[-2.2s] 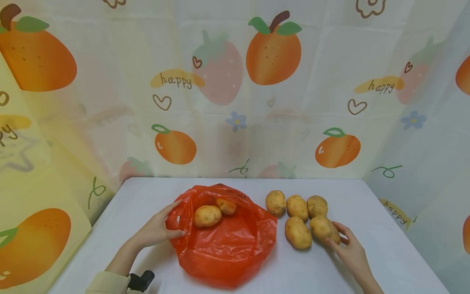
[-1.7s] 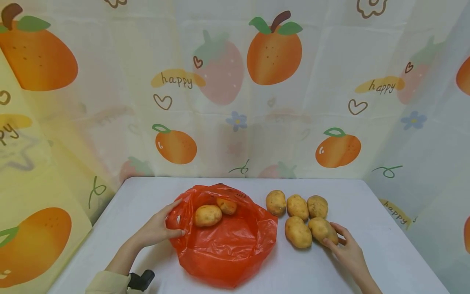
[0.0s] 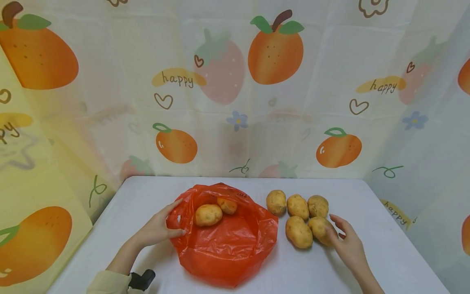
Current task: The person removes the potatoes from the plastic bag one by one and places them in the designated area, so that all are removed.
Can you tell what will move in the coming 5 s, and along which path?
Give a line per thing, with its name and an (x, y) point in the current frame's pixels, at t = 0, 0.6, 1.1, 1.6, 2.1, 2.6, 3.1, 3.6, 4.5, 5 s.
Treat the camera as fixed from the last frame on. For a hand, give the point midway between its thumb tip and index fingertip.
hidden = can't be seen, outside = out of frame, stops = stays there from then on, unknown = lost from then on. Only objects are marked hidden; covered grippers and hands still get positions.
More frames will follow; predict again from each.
right hand: (322, 219) (308, 213) (287, 206) (262, 203) (239, 201) (221, 198) (211, 199) (209, 202) (203, 207) (202, 213)

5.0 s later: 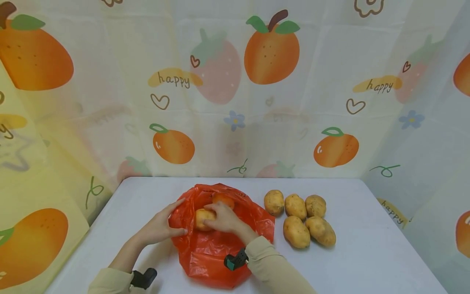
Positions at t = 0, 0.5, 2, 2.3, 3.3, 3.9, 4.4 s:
large yellow potato: (206, 219) (206, 218) (208, 219) (210, 218) (215, 207) (224, 206) (235, 206)
right hand: (200, 213) (199, 215) (202, 215) (205, 212) (210, 203) (220, 202) (232, 204)

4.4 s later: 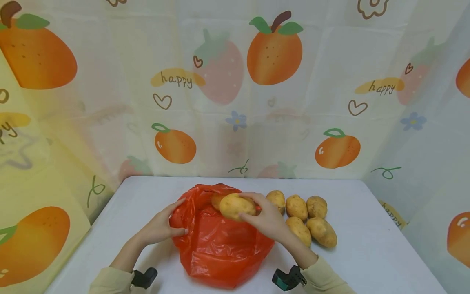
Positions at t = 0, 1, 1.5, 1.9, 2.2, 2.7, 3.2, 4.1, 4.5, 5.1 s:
large yellow potato: (237, 207) (271, 217) (288, 226) (299, 238) (303, 249) (305, 258) (307, 263) stops
right hand: (233, 204) (268, 215) (286, 224) (297, 234) (300, 244) (301, 253) (301, 258) (302, 256) (305, 254) (304, 245)

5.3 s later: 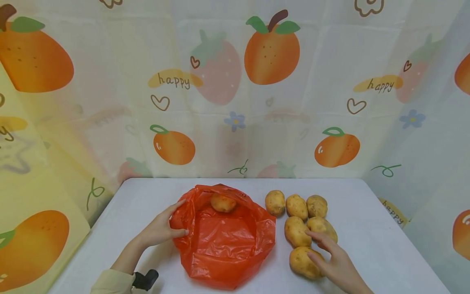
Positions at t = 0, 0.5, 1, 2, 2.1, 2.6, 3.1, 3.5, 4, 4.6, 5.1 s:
right hand: (301, 241) (287, 230) (268, 222) (230, 205) (228, 204) (218, 203) (219, 201) (221, 198) stops

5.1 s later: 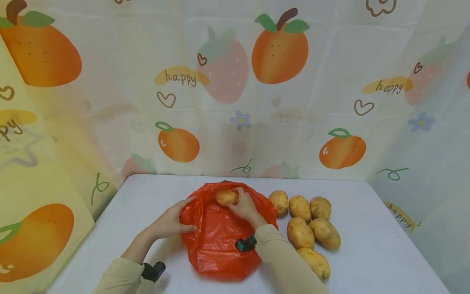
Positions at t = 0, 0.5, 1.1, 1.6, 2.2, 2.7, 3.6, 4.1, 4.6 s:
oval golden potato: (227, 197) (227, 197) (223, 201) (220, 209) (220, 211) (220, 213) (221, 207) (224, 208) (232, 211)
right hand: (226, 196) (227, 196) (225, 200) (223, 206) (221, 206) (215, 208) (217, 204) (220, 204) (227, 207)

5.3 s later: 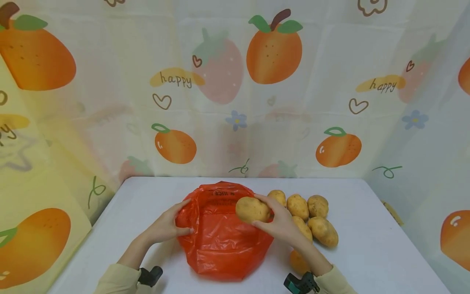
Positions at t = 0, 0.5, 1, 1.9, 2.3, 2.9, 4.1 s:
oval golden potato: (253, 211) (274, 215) (300, 222) (337, 246) (342, 251) (343, 259) (342, 262)
right hand: (249, 208) (271, 214) (296, 219) (332, 240) (337, 247) (339, 255) (337, 256)

